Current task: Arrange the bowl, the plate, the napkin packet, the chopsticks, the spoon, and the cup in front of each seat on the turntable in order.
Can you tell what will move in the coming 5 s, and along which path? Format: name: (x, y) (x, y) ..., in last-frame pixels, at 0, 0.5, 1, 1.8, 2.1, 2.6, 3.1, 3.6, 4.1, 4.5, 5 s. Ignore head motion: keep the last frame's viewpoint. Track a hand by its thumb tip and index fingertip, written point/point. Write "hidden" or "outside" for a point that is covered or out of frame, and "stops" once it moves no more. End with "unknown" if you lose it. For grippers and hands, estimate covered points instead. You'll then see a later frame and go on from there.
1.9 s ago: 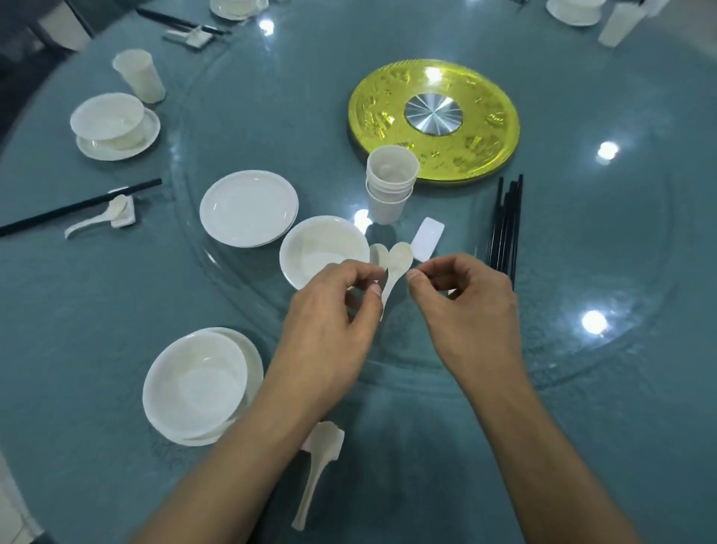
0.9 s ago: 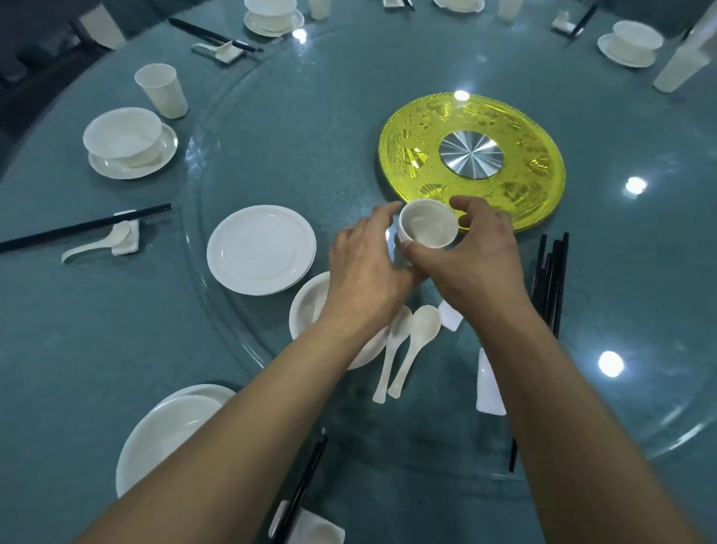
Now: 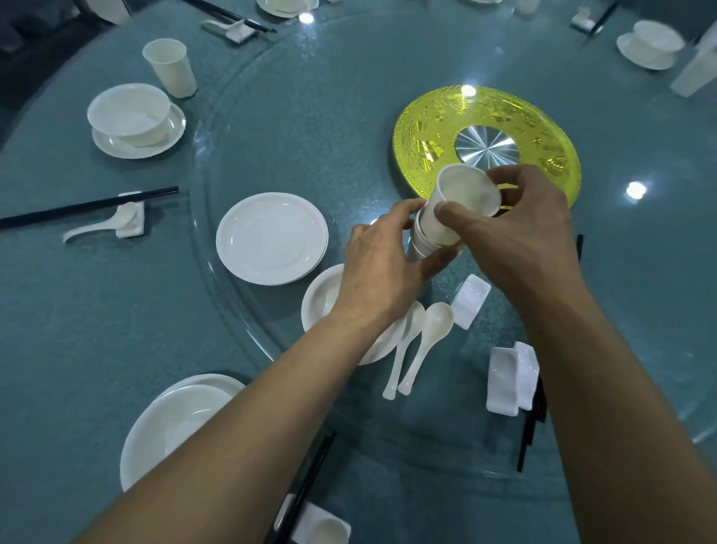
white cup: (459, 202) (463, 187) (395, 205) (219, 282) (174, 300) (149, 329) (145, 329) stops
left hand: (458, 245)/(425, 200) (447, 251)/(414, 195) (378, 254)/(359, 197) (168, 327)/(180, 266) (110, 350)/(126, 294) (87, 383)/(97, 336) (90, 381)/(95, 334) (82, 394)/(90, 337) (191, 415)/(219, 359) (262, 438)/(293, 382) (300, 461)/(327, 402)
right hand: (436, 199)/(483, 172) (437, 184)/(488, 151) (370, 204)/(417, 166) (242, 266)/(201, 284) (191, 287)/(176, 294) (162, 319)/(139, 328) (158, 327)/(132, 334) (181, 344)/(175, 331) (283, 378)/(271, 364) (375, 423)/(353, 408) (410, 471)/(400, 431)

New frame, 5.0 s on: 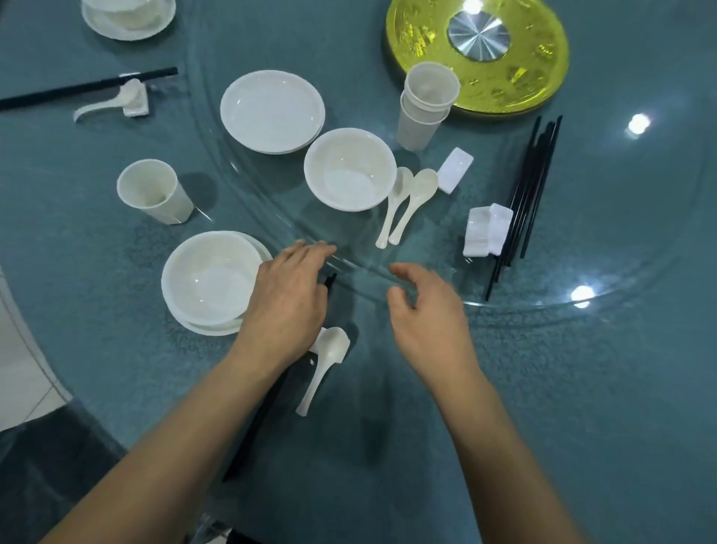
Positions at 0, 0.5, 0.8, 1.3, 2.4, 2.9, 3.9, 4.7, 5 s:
glass turntable with gold center: (473, 78) (451, 88) (446, 85) (441, 84) (446, 78) (445, 78) (463, 66) stops
left hand: (307, 286)/(328, 246) (326, 302)/(336, 260) (359, 308)/(371, 271) (419, 336)/(444, 286) (427, 353)/(448, 304) (453, 365)/(474, 322) outside/(603, 523) unknown
right hand: (396, 287)/(389, 266) (394, 322)/(400, 282) (426, 330)/(437, 290) (471, 336)/(502, 298) (487, 348)/(514, 308) (504, 367)/(532, 326) outside/(664, 538) outside unknown

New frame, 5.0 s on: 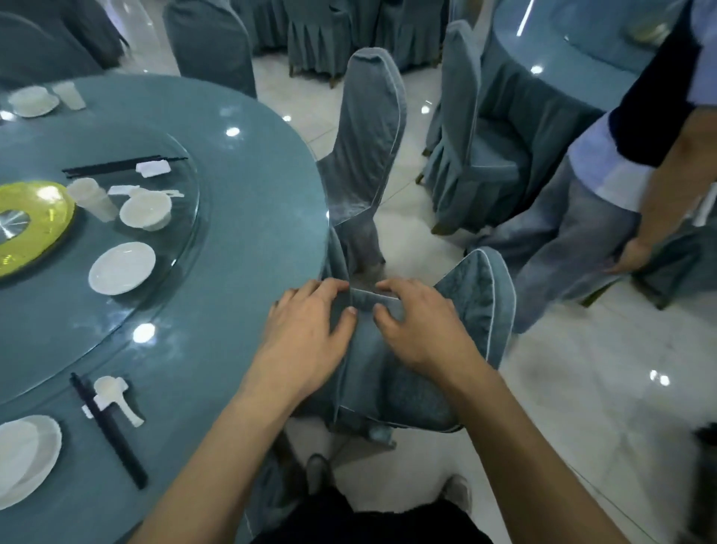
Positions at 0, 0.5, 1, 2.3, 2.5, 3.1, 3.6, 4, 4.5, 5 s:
left hand: (350, 306)/(346, 283) (518, 328)/(498, 305) (523, 290)/(500, 272) (397, 216)/(373, 221) (395, 213)/(371, 219) (375, 202)/(353, 210) (370, 161)/(352, 174) (355, 130)/(338, 140) (312, 119)/(296, 130) (270, 118)/(255, 130)
right hand: (377, 302)/(377, 282) (546, 319)/(530, 298) (545, 277)/(529, 261) (385, 198)/(365, 199) (382, 197)/(363, 199) (364, 182)/(345, 183) (349, 154)/(334, 162) (339, 125)/(324, 131) (307, 119)/(293, 126) (270, 118)/(257, 124)

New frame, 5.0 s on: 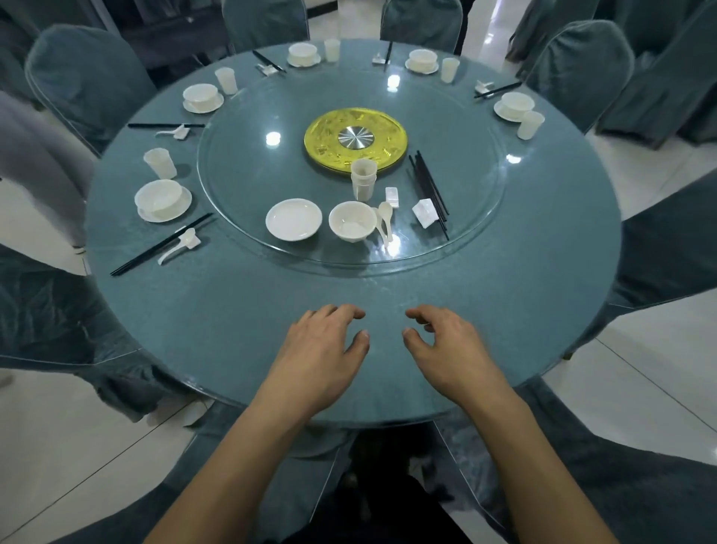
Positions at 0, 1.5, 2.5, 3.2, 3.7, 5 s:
left hand: (367, 328)/(363, 308) (368, 250)/(367, 247) (332, 245)/(332, 240) (290, 230)/(287, 235) (280, 231)/(278, 240) (272, 242)/(276, 248)
right hand: (406, 327)/(408, 310) (410, 252)/(408, 249) (377, 225)/(376, 227) (371, 218)/(377, 225) (368, 219)/(376, 227) (372, 206)/(375, 206)

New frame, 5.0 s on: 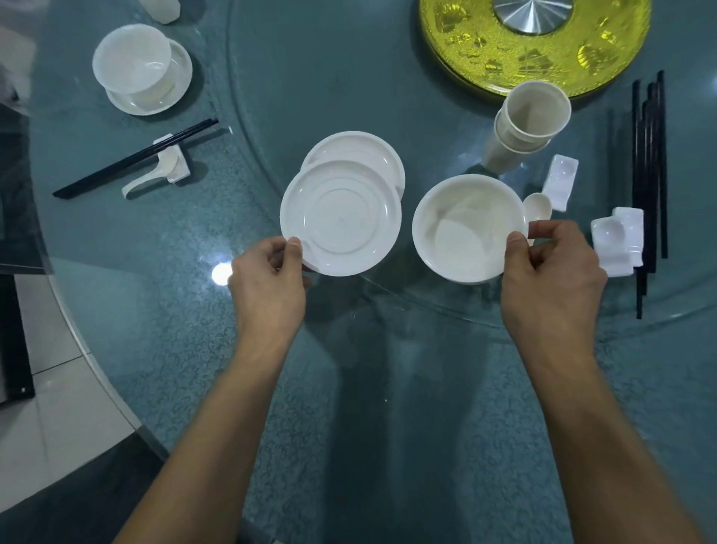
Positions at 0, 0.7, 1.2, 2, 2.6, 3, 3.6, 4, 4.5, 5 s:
small white plate: (341, 218) (336, 280) (340, 326) (332, 354) (316, 339) (314, 331) stops
white bowl: (469, 229) (362, 269) (334, 313) (326, 346) (309, 333) stops
left hand: (290, 237)/(298, 242) (288, 290)/(300, 292) (282, 326)/(298, 327) (264, 352)/(285, 372) (251, 328)/(265, 326) (238, 330)/(245, 325) (318, 323)/(330, 322) (421, 323)/(430, 326) (516, 316)/(526, 320) (533, 312)/(540, 314)
right hand: (523, 227)/(528, 229) (411, 266)/(414, 266) (406, 300)/(399, 302) (385, 357)/(382, 347) (364, 343)/(365, 335) (367, 339)/(366, 325) (425, 334)/(423, 324) (514, 343)/(511, 334) (620, 316)/(615, 312) (640, 267)/(656, 260)

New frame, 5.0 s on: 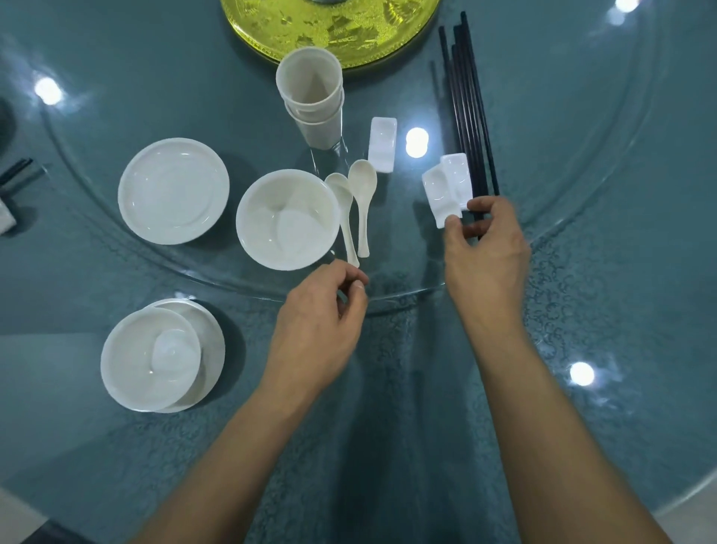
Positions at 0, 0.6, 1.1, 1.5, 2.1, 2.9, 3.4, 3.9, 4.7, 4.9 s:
white rectangular chopstick rest: (441, 196) (429, 216) (386, 276) (367, 309) (349, 364) (298, 362) (293, 360) (300, 357) stops
left hand: (358, 282)/(367, 283) (367, 289)/(376, 290) (381, 319)/(388, 303) (357, 346)/(362, 339) (316, 376)/(330, 364) (266, 364)/(267, 345) (262, 365)/(262, 344) (312, 342)/(319, 330) (430, 290)/(437, 283) (430, 285)/(438, 279)
right hand: (456, 212)/(473, 201) (450, 233)/(452, 229) (403, 301)/(409, 300) (372, 339)/(383, 340) (364, 357)/(368, 352) (327, 356)/(326, 371) (327, 343)/(328, 358) (373, 309)/(373, 326) (486, 230)/(496, 234) (483, 222)/(499, 222)

